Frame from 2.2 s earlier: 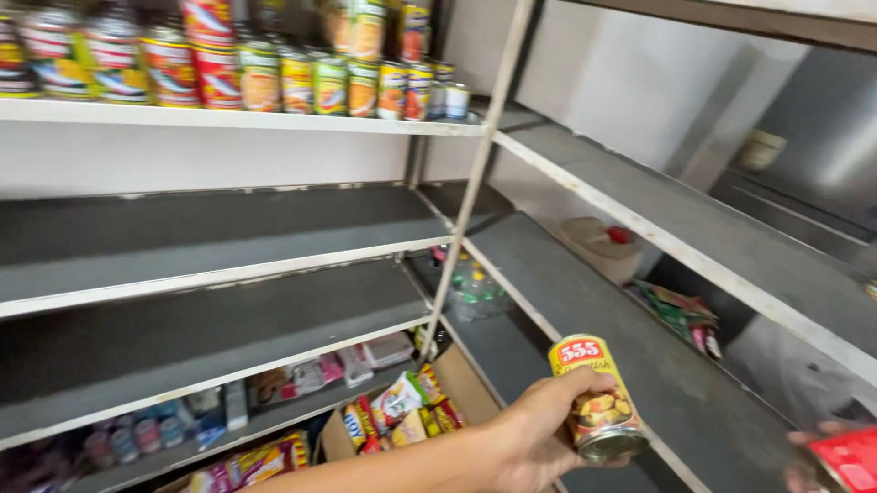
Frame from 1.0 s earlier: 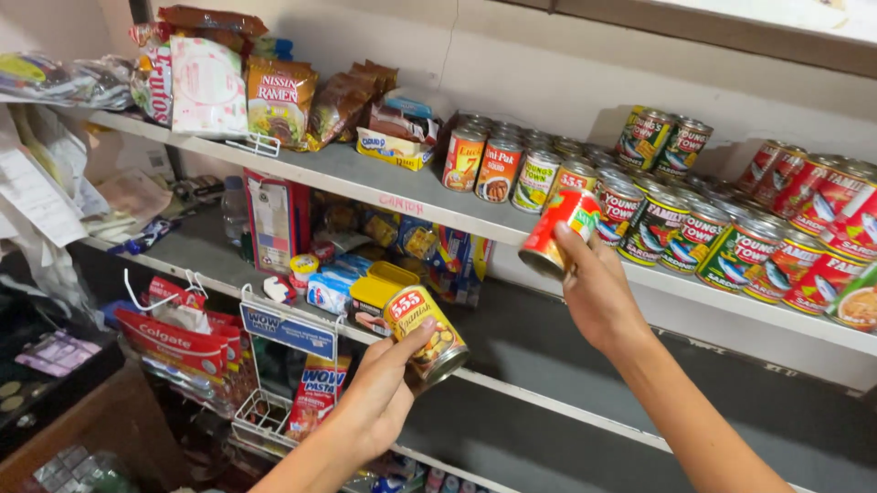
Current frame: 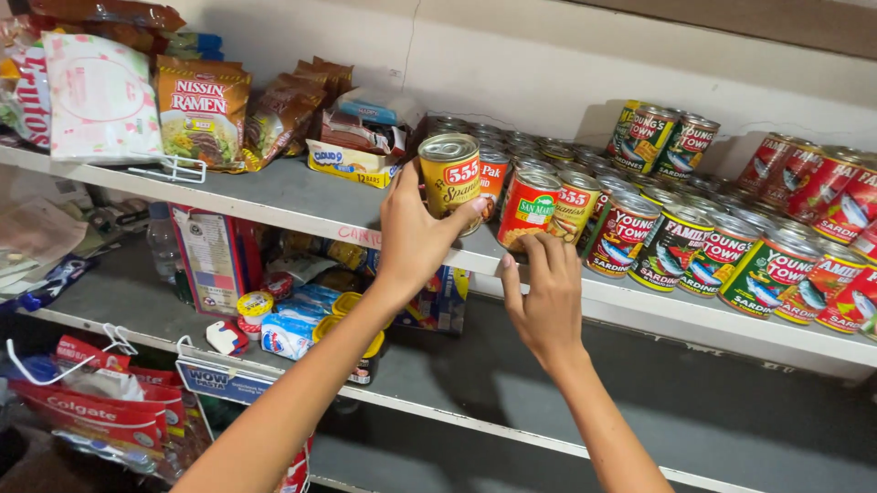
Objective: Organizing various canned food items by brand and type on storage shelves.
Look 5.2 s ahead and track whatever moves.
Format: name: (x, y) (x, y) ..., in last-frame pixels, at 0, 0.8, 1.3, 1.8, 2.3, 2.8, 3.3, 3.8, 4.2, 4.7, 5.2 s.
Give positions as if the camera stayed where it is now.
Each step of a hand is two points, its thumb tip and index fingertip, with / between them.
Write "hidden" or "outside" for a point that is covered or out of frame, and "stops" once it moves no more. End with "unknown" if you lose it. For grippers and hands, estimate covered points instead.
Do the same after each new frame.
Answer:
gold 555 Spanish sardines can: (451, 178) (483, 205) stops
left hand: (483, 200)/(444, 166) (508, 235)/(484, 183) (506, 374)/(516, 327) outside unknown
right hand: (505, 260)/(521, 241) (515, 253)/(518, 239) (543, 348)/(542, 312) outside unknown

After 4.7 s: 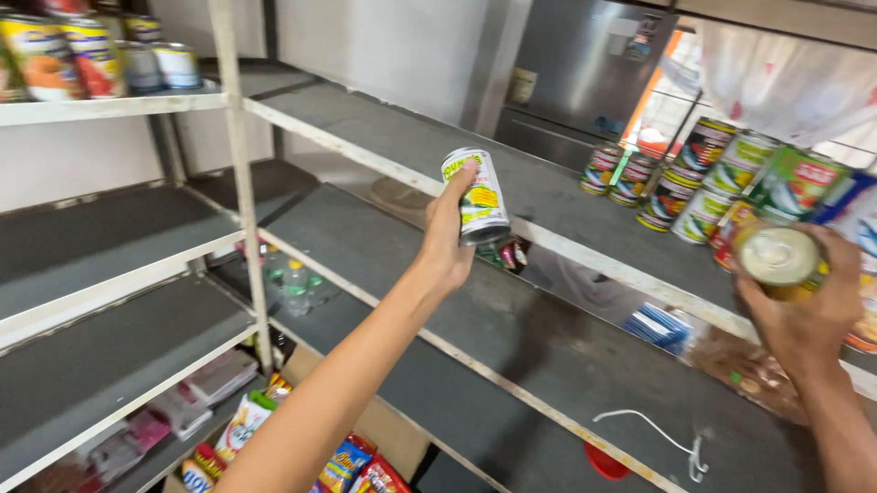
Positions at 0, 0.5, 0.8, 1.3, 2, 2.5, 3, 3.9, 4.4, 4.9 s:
white and green Young's Town can: (476, 196) (127, 305) outside hidden hidden hidden hidden hidden hidden hidden
yellow and red 555 sardines can: (781, 263) (323, 314) outside outside hidden hidden hidden hidden hidden hidden
left hand: (474, 171)/(489, 178) (24, 283)/(122, 271) outside unknown
right hand: (735, 273)/(808, 231) (316, 280)/(295, 297) outside unknown

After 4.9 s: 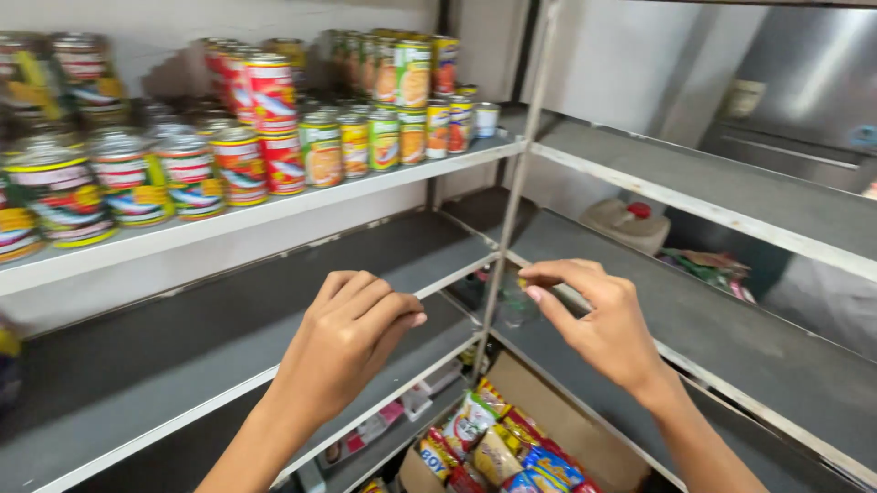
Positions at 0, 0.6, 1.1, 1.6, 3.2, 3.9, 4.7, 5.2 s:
black Family's Brand sardines can: hidden outside outside outside hidden (169, 103) (114, 79) (64, 80)
black Family's Brand sardines can: hidden outside outside outside (571, 332) outside outside outside
left hand: (414, 318)/(407, 307) (876, 353)/outside outside outside (556, 297)/(556, 297) outside outside outside
right hand: (535, 296)/(530, 273) outside outside outside unknown

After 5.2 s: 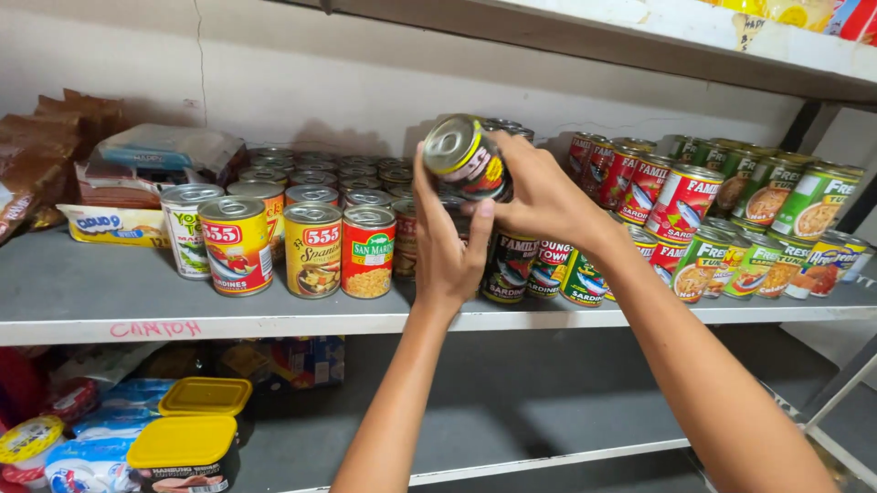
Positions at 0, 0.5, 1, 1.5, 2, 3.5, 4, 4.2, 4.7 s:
black Family's Brand sardines can: (466, 159) (514, 167) (509, 179) stops
left hand: (482, 197)/(416, 146) (477, 191)/(459, 167) (495, 210)/(488, 200) (814, 453)/(849, 436) outside outside outside outside outside
right hand: (471, 204)/(477, 140) (488, 200)/(517, 188) (519, 210)/(551, 191) outside unknown

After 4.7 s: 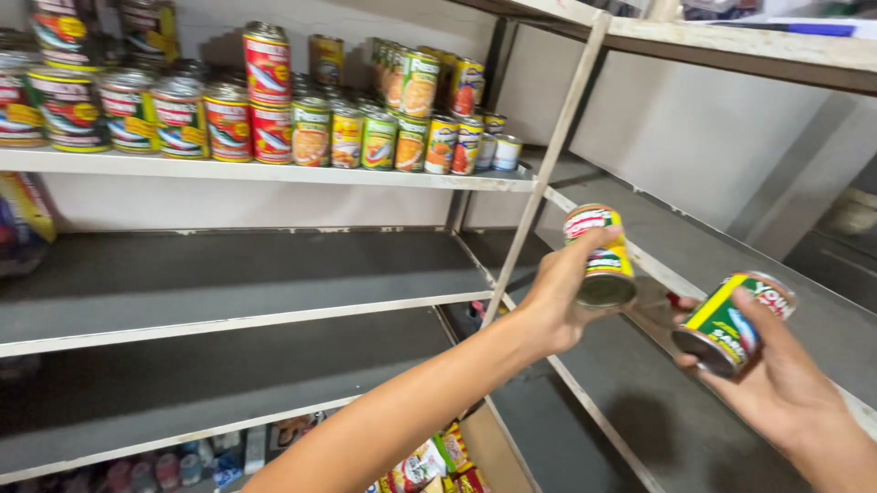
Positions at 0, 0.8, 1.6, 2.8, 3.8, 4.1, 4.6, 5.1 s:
green Young's Town sardines can: (599, 255) (80, 149) (68, 111) (38, 105) (239, 49) (244, 53) (187, 37) (187, 37)
green Young's Town sardines can: (733, 323) (212, 133) (247, 42) outside hidden hidden hidden hidden
left hand: (611, 232)/(619, 247) (88, 133)/(104, 124) (119, 126)/(37, 83) (85, 121)/(27, 82) (94, 114)/(92, 119) (96, 117)/(94, 119) (107, 122)/(102, 126) (185, 146)/(168, 123)
right hand: (754, 291)/(719, 289) (212, 129)/(210, 132) (227, 57)/(246, 38) (103, 103)/(82, 66) (227, 71)/(240, 52) (239, 76)/(251, 54) (191, 75)/(215, 55) (243, 255)/(269, 217)

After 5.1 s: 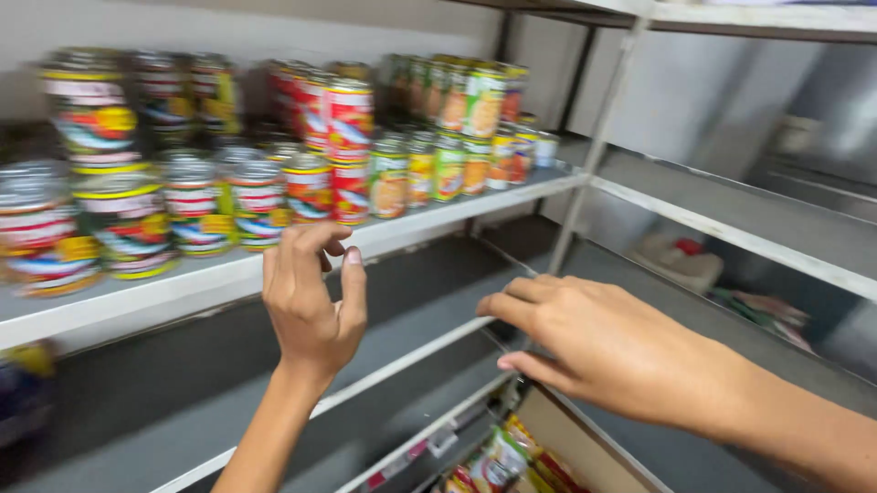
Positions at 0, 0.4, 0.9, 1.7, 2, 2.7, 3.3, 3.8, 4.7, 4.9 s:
yellow San Marino tuna can: hidden outside outside outside outside outside (631, 368) (293, 393) outside hidden
white Uni-Pak mackerel can: hidden outside outside outside outside outside (739, 332) (441, 324) outside outside
left hand: (357, 253)/(346, 233) (830, 334)/(861, 316) outside outside outside outside (623, 342)/(620, 341) (311, 373)/(289, 358) outside unknown
right hand: (505, 366)/(491, 311) outside outside outside outside outside (769, 320)/(698, 322) (462, 313)/(428, 320) outside outside

